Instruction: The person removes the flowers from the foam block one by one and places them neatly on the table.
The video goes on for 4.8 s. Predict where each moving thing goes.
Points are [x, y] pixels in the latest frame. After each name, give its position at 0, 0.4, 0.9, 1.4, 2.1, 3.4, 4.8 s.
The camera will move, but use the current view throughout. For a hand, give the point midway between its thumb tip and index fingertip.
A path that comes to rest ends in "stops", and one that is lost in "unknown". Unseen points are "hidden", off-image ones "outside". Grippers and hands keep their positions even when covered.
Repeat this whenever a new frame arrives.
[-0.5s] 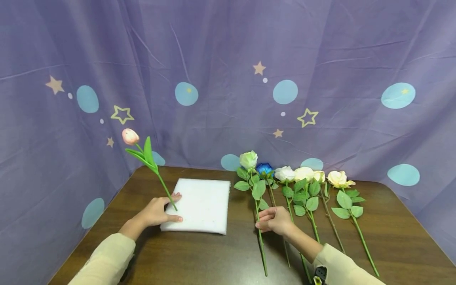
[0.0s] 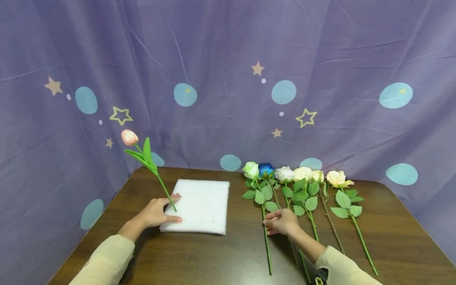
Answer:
pink tulip: [152, 169] [152, 169] [152, 169] [152, 169] [152, 169] [167, 168] [176, 180]
right hand: [259, 222] [259, 214] [246, 205] [224, 198] [195, 189] [165, 188] [170, 191]

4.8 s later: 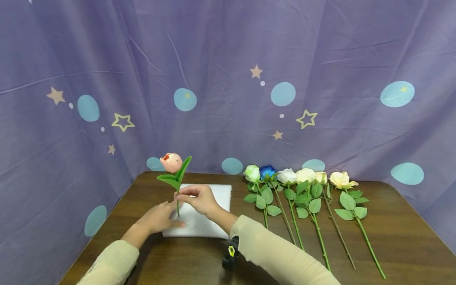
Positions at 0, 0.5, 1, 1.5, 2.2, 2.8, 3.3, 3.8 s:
pink tulip: [177, 184] [187, 176] [200, 179] [217, 186] [238, 197] [247, 202] [245, 207] hidden
right hand: [171, 196] [180, 191] [194, 195] [210, 200] [232, 209] [241, 213] [239, 216] unknown

